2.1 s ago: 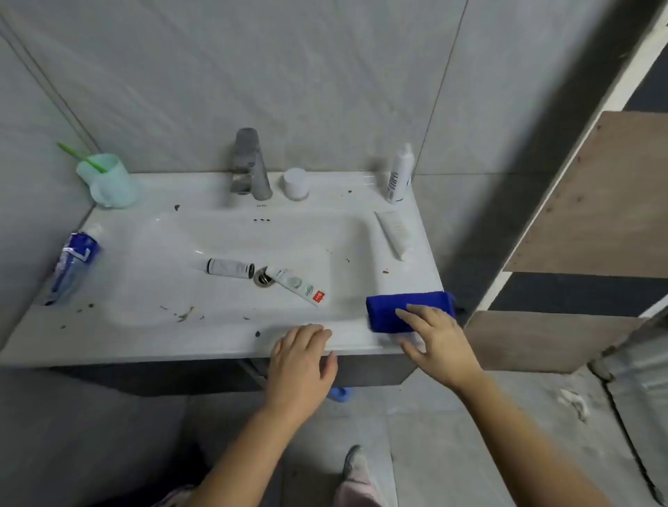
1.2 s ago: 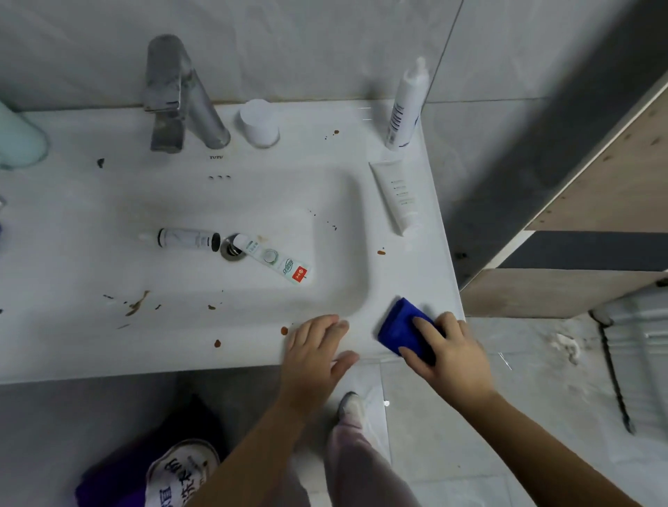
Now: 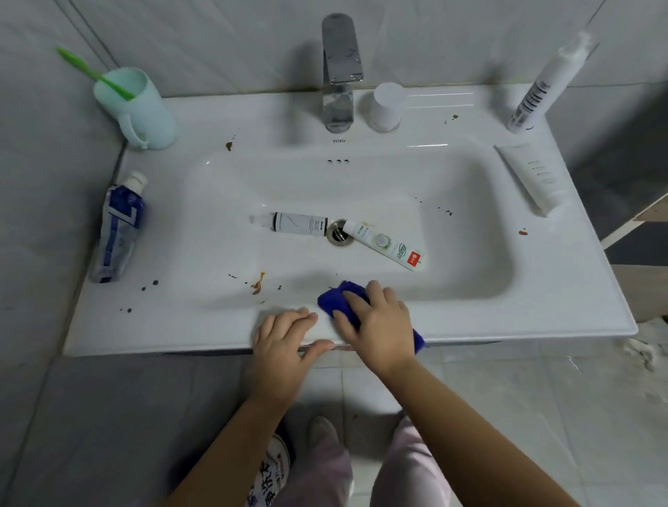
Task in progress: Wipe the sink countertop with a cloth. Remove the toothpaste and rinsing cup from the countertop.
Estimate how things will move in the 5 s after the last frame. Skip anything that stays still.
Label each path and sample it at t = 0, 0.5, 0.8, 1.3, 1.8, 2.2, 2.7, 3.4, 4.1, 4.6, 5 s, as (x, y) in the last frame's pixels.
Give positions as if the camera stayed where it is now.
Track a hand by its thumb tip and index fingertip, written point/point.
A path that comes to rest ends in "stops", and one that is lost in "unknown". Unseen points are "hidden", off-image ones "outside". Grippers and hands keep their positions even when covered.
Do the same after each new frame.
blue cleaning cloth: (355, 309) (355, 317) (474, 309) (530, 301) (391, 313) (383, 320) (486, 310) (328, 318) (235, 312) (237, 303) (232, 262)
left hand: (332, 336)/(313, 316) (324, 337)/(313, 315) (328, 338)/(313, 319) (344, 335)/(310, 321) (320, 342)/(299, 321) (280, 377)/(257, 356) (360, 352)/(335, 335) (305, 377)/(277, 351) (164, 348)/(155, 339) (126, 286)/(117, 280) (122, 270)/(114, 269)
right hand: (342, 310)/(351, 300) (345, 320)/(352, 301) (459, 302)/(465, 298) (512, 296)/(518, 290) (378, 316)/(382, 301) (372, 330)/(369, 307) (475, 318)/(473, 300) (316, 328)/(314, 301) (222, 315)/(220, 289) (226, 301)/(223, 275) (218, 245)/(221, 220)

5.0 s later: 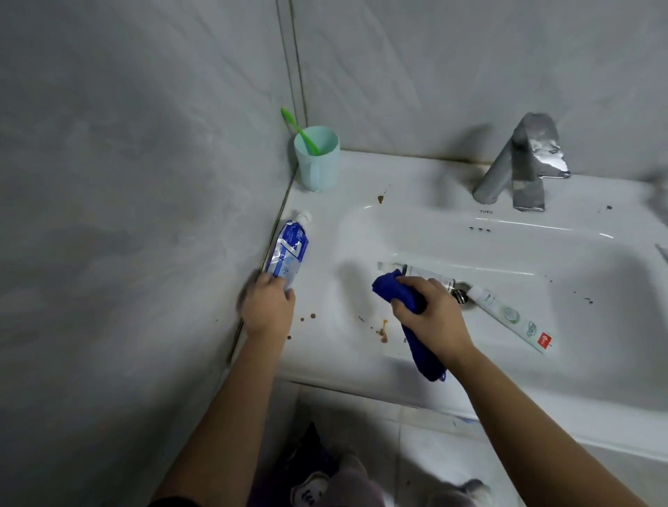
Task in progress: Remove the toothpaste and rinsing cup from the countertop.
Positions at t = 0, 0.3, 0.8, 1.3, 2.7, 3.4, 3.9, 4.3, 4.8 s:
blue cleaning cloth: (409, 319) (433, 322) outside outside outside (574, 322) (432, 236) (442, 243) (546, 284)
blue and silver toothpaste tube: (288, 251) (309, 254) (580, 308) outside outside outside stops
mint rinsing cup with green toothbrush: (317, 158) (317, 158) (317, 158) (317, 158) (317, 158) (317, 158) (317, 158) (320, 160) (462, 158)
left hand: (284, 297)/(277, 295) (287, 280)/(291, 286) (536, 323)/(548, 323) outside outside (416, 296)/(400, 282) (327, 191)/(311, 180) (320, 178)/(317, 183) (459, 196)/(466, 183)
right hand: (394, 299)/(396, 275) (418, 305)/(419, 279) outside outside outside (552, 306)/(545, 278) (419, 216)/(422, 198) (433, 224)/(436, 209) (534, 260)/(539, 241)

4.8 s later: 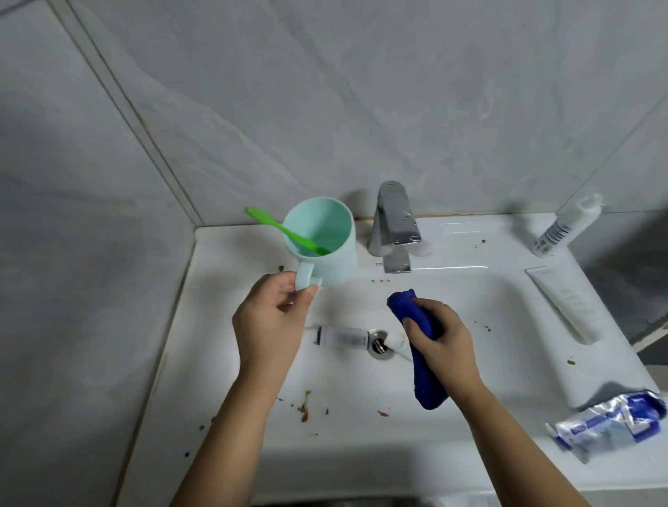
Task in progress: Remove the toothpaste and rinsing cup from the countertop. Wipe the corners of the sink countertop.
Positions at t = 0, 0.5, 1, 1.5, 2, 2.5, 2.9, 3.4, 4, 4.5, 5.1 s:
blue cleaning cloth: (421, 345) (591, 329) (605, 312) (596, 320) (536, 344) (450, 434) (331, 450) (213, 490) (200, 364) (181, 497) (149, 503)
mint rinsing cup with green toothbrush: (322, 240) (484, 247) (500, 238) (505, 241) (510, 237) (510, 237) (510, 237) hidden hidden hidden hidden
left hand: (312, 287)/(307, 281) (501, 276)/(494, 274) (517, 256)/(510, 255) (520, 255)/(515, 254) (450, 329)/(437, 318) (328, 477)/(305, 471) outside/(258, 499) outside (183, 500)/(176, 489) outside outside
right hand: (407, 323)/(408, 303) (579, 301)/(582, 285) (595, 287)/(597, 275) (584, 296)/(585, 282) (522, 321)/(518, 304) (440, 434)/(445, 419) (320, 458)/(319, 429) outside/(206, 488) (190, 372)/(190, 356) outside/(178, 494) outside/(146, 502)

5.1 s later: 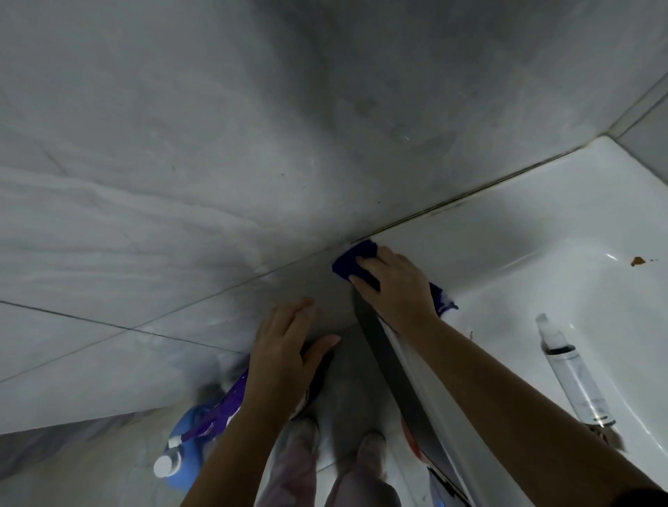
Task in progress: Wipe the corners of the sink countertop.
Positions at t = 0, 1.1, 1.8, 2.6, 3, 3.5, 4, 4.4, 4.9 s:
blue cleaning cloth: (365, 269) (497, 244) (586, 199) (592, 169) (602, 154) (577, 177) outside outside outside
left hand: (336, 330)/(321, 313) (401, 307)/(391, 285) (498, 235)/(486, 217) (519, 237)/(515, 218) (519, 237)/(515, 217) (522, 238)/(516, 218) (565, 238)/(553, 219) (555, 241)/(551, 219) (555, 240)/(552, 219)
right hand: (355, 276)/(361, 265) (491, 238)/(498, 232) (581, 185)/(592, 177) (592, 159)/(603, 150) (594, 165)/(605, 154) (581, 158)/(596, 154) outside outside outside

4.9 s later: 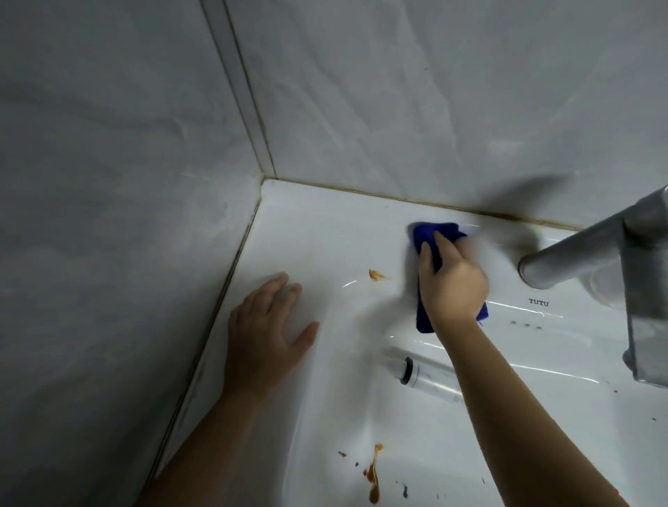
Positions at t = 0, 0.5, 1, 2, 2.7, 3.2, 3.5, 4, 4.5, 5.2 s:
blue cleaning cloth: (436, 253) (369, 243) (323, 252) (427, 260) (497, 302) (482, 234) (416, 250) (351, 240) (275, 219) (388, 253)
left hand: (312, 320)/(296, 290) (313, 320)/(296, 291) (312, 319)/(294, 291) (312, 320)/(296, 291) (312, 320)/(295, 291) (312, 318)/(294, 289) (309, 321)/(290, 296) (275, 384)/(257, 354) stops
right hand: (430, 248)/(433, 243) (362, 239)/(365, 238) (315, 250)/(319, 247) (426, 254)/(435, 247) (506, 286)/(513, 280) (486, 223)/(498, 224) (413, 246)/(419, 237) (342, 223)/(345, 213) (260, 200)/(267, 190) (383, 238)/(392, 222)

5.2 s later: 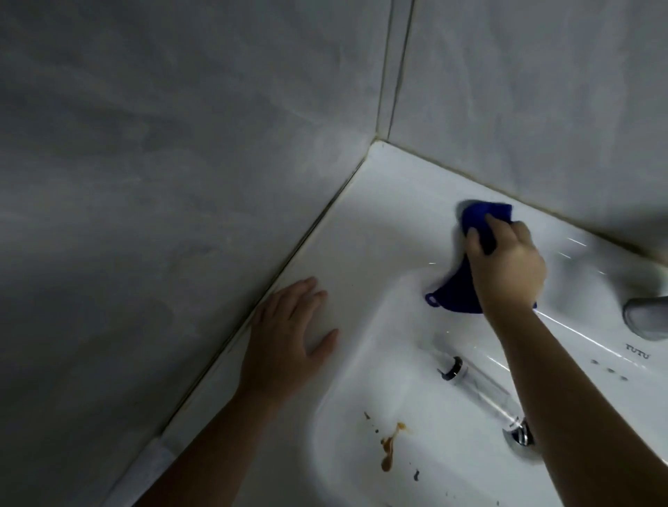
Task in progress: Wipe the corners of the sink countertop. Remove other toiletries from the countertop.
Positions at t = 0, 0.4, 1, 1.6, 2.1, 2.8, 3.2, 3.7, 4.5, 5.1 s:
blue cleaning cloth: (477, 246) (429, 266) (370, 243) (209, 475) (194, 433) (299, 392) (276, 423) outside outside outside
left hand: (335, 326)/(323, 294) (334, 329)/(321, 297) (226, 454)/(218, 412) outside outside outside outside/(204, 506) outside/(255, 484) outside outside
right hand: (478, 229)/(492, 216) (421, 266)/(424, 249) (361, 233)/(371, 216) (192, 498)/(198, 462) (182, 445)/(189, 420) (285, 399)/(289, 372) (263, 438)/(264, 405) outside/(341, 487) outside outside

